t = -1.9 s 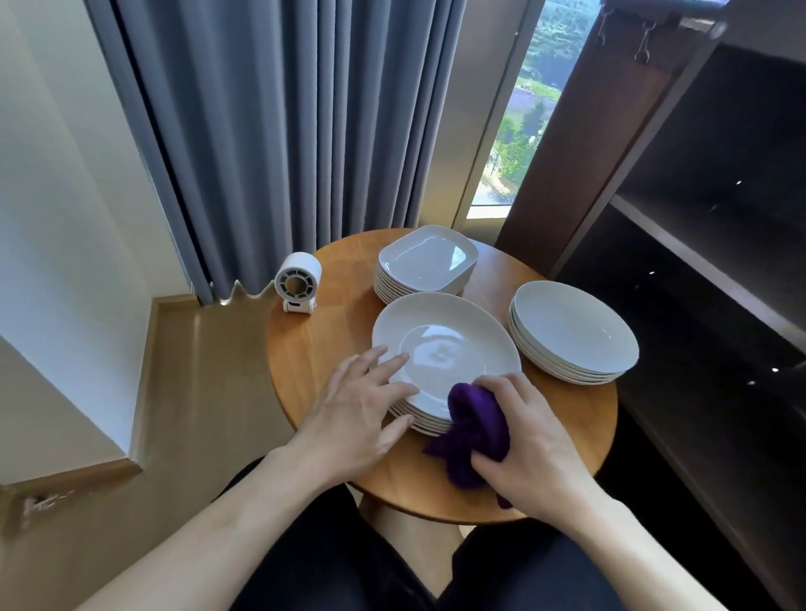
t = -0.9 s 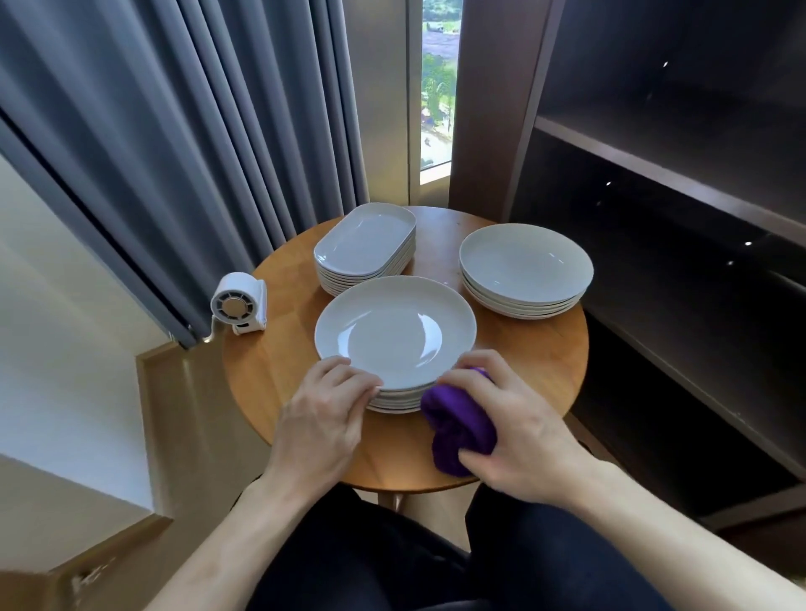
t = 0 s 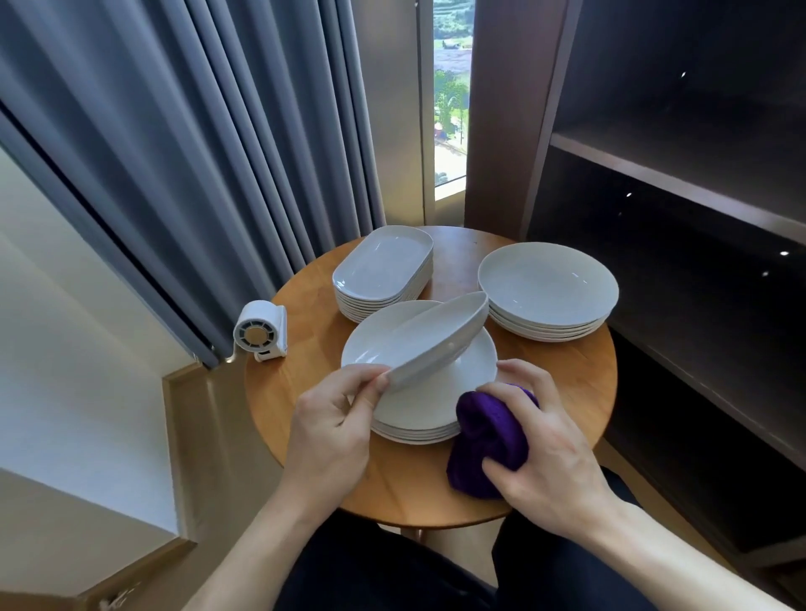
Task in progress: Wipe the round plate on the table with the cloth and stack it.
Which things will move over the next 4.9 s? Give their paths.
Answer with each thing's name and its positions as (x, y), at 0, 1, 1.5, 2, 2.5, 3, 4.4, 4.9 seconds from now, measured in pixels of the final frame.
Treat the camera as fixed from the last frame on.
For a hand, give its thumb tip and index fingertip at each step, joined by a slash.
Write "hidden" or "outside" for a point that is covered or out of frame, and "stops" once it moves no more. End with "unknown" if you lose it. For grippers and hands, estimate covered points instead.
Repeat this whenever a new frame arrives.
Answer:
purple cloth: (486, 441) (498, 429) (408, 303) (366, 361) (415, 337) (304, 359) (354, 381) (381, 358)
round white plate: (422, 340) (389, 362) (390, 363) (389, 366) (392, 365) (381, 367) (399, 368) (404, 369)
left hand: (386, 374)/(401, 372) (322, 364)/(336, 353) (323, 364)/(335, 362) (318, 370)/(338, 366) (314, 366)/(329, 368) (321, 385)/(332, 366) (331, 367)/(361, 367) (356, 386)/(363, 366)
right hand: (480, 463)/(478, 392) (486, 434)/(502, 373) (393, 319)/(409, 259) (357, 375)/(346, 332) (396, 328)/(397, 294) (292, 357)/(287, 328) (334, 355)/(351, 326) (372, 292)/(395, 278)

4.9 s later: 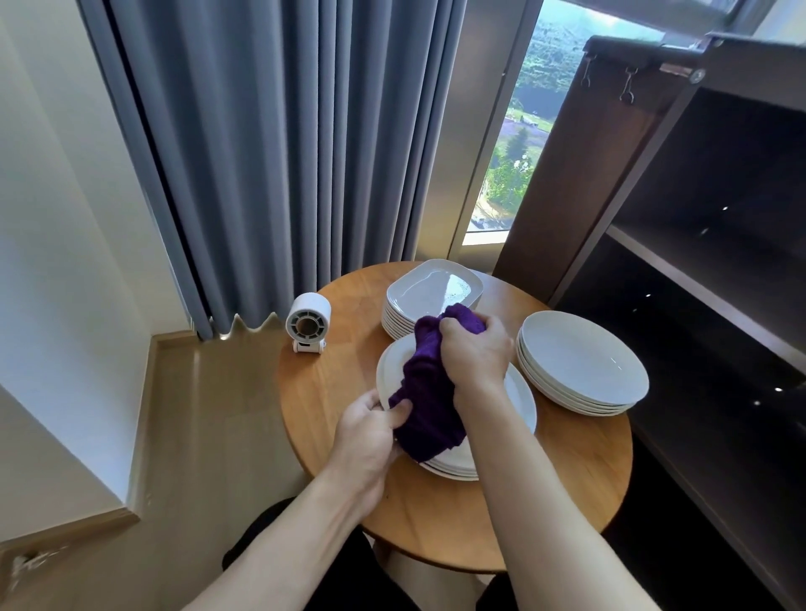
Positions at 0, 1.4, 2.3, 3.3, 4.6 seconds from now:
purple cloth: (432, 384) (502, 386) (616, 473) (633, 460) (611, 472)
round white plate: (446, 401) (449, 399) (446, 381) (598, 350) (587, 353)
left hand: (409, 405)/(418, 388) (413, 393)/(400, 388) (423, 379)/(411, 362) (594, 391)/(621, 373) (456, 454)/(427, 390)
right hand: (444, 320)/(463, 313) (493, 382)/(504, 344) (611, 489)/(617, 416) (639, 451)/(649, 416) (603, 474)/(616, 415)

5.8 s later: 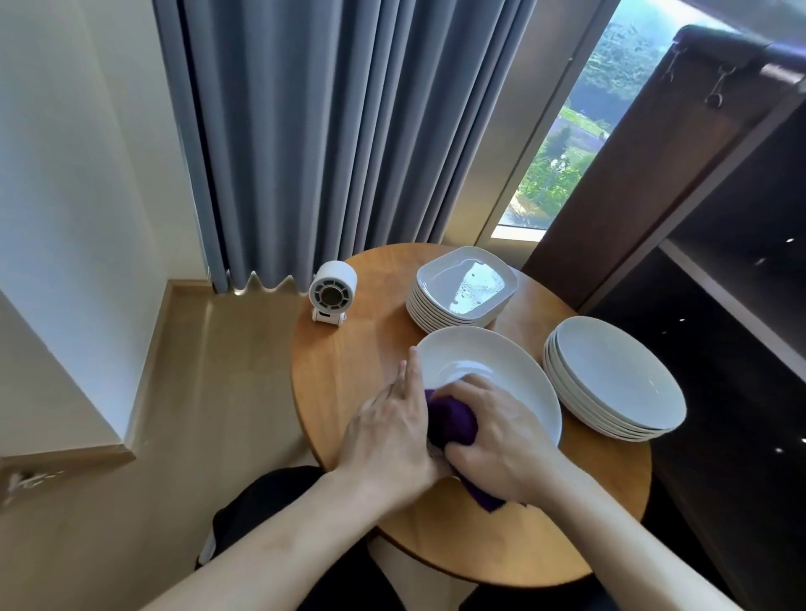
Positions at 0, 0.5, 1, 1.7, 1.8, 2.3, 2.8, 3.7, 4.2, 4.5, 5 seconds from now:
purple cloth: (453, 431) (473, 359) (447, 401) (519, 464) (526, 460) (603, 469) (614, 465) (609, 465) (602, 464) (598, 460) (511, 388)
round white plate: (485, 388) (485, 388) (485, 388) (485, 388) (479, 396) (488, 394) (516, 366) (497, 395) (490, 408) stops
left hand: (466, 451)/(413, 337) (472, 458)/(421, 345) (474, 461)/(421, 342) (467, 452)/(448, 443) (466, 452)/(444, 447) (470, 445)/(457, 449) (471, 391)/(479, 402) (461, 394)/(477, 399) (441, 401)/(458, 401) (441, 402)/(462, 404) (451, 413)/(465, 406)
right hand: (442, 444)/(429, 409) (456, 375)/(463, 338) (442, 429)/(432, 384) (500, 461)/(498, 431) (523, 469)/(505, 424) (606, 470)/(612, 421) (622, 452)/(628, 415) (617, 454)/(619, 415) (605, 452)/(618, 417) (591, 459)/(600, 411) (484, 361)/(492, 329)

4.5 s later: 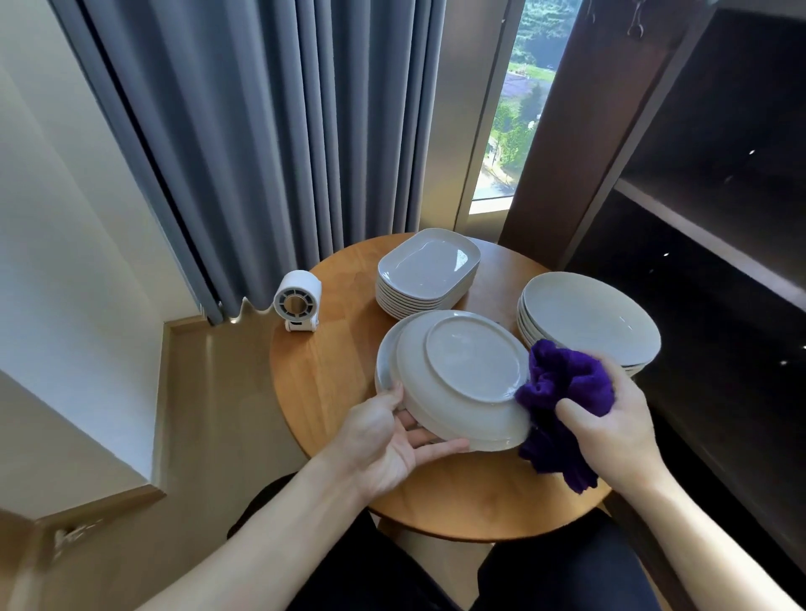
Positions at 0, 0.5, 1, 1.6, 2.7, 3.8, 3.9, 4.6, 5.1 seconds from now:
purple cloth: (562, 406) (474, 355) (449, 387) (492, 332) (446, 401) (432, 400) (462, 408) (598, 441) (621, 429)
round white plate: (462, 380) (456, 377) (457, 372) (458, 376) (456, 369) (452, 367) (458, 365) (477, 376) (509, 350)
left hand: (409, 382)/(432, 380) (419, 391)/(434, 381) (427, 396)/(432, 378) (424, 400)/(428, 383) (421, 381)/(442, 374) (403, 363)/(438, 374) (427, 379)/(442, 382) (447, 399)/(438, 380) (496, 349)/(485, 326)
right hand: (556, 406)/(556, 359) (443, 335)/(447, 303) (436, 396)/(444, 362) (472, 298)/(472, 297) (427, 433)/(450, 361) (427, 449)/(421, 389) (455, 451)/(451, 391) (590, 435)/(597, 389) (615, 405)/(640, 379)

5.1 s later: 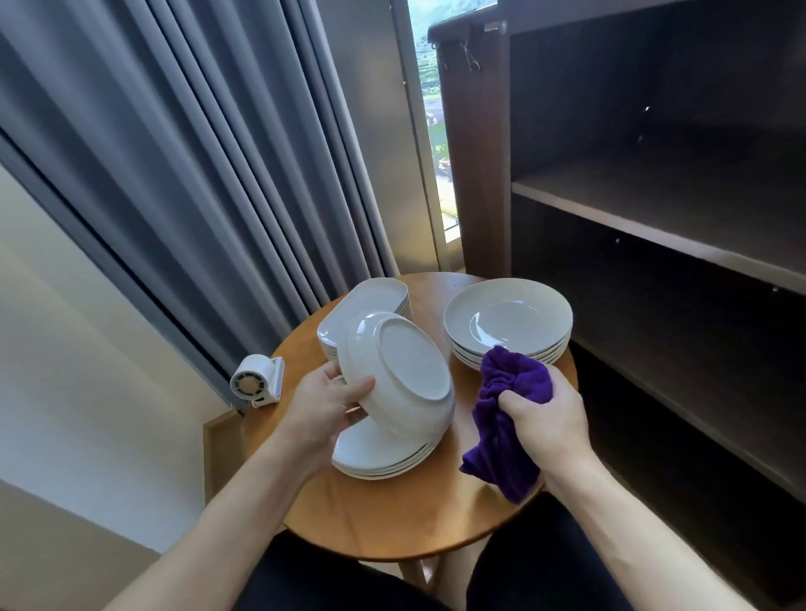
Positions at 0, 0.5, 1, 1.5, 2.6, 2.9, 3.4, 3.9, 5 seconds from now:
purple cloth: (506, 418) (500, 441) (494, 462) (491, 461) (411, 410) (367, 395) (398, 427) (375, 407) (441, 457)
round white plate: (397, 375) (489, 290) (509, 317) (506, 313) stops
left hand: (375, 379)/(371, 361) (455, 332)/(475, 321) (492, 359)/(507, 343) (502, 369)/(509, 343) (345, 470)/(315, 403) (338, 469)/(308, 404) (336, 473)/(317, 405) (336, 468)/(296, 391) (341, 477)/(351, 475)
right hand: (499, 397)/(510, 367) (493, 414)/(497, 383) (478, 433)/(484, 406) (473, 437)/(480, 408) (399, 406)/(405, 373) (339, 395)/(355, 368) (379, 430)/(399, 416) (318, 421)/(334, 396) (436, 438)/(427, 415)

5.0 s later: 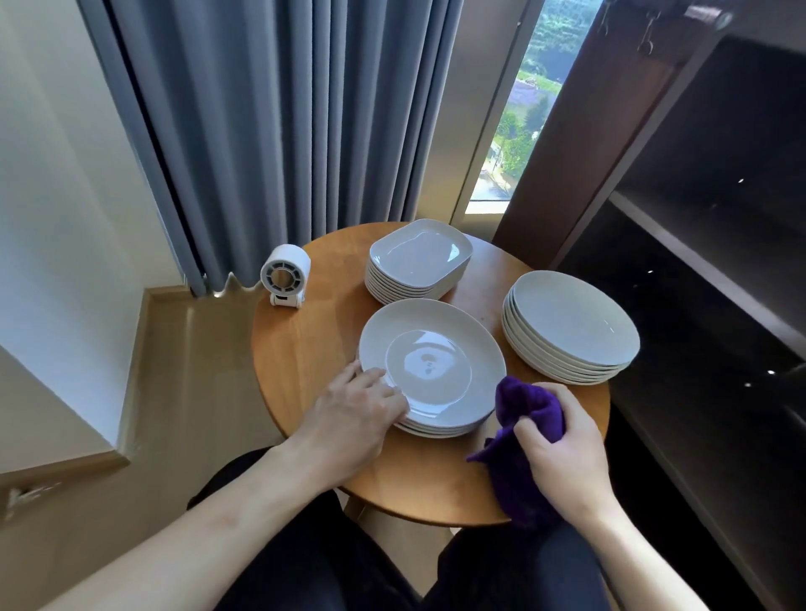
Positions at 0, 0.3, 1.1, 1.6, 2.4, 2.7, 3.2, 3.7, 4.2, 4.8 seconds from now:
purple cloth: (519, 443) (522, 443) (503, 463) (532, 447) (524, 444) (519, 439) (426, 362) (473, 400) (391, 339) (459, 365)
round white plate: (431, 362) (431, 362) (435, 359) (453, 341) (421, 355) (418, 359) stops
left hand: (378, 420)/(392, 421) (390, 414)/(399, 417) (393, 406)/(404, 412) (404, 349)/(418, 356) (370, 351)/(382, 346) (359, 350)/(372, 350) (363, 372)/(371, 362) (372, 363)/(369, 355) (366, 375)/(375, 355) (370, 370)/(368, 358)
right hand: (517, 421)/(515, 395) (517, 417)/(518, 396) (495, 453)/(492, 427) (534, 417)/(535, 390) (527, 411)/(533, 388) (518, 408)/(523, 385) (388, 336)/(393, 307) (447, 355)/(462, 348) (357, 290)/(366, 283) (472, 310)/(483, 332)

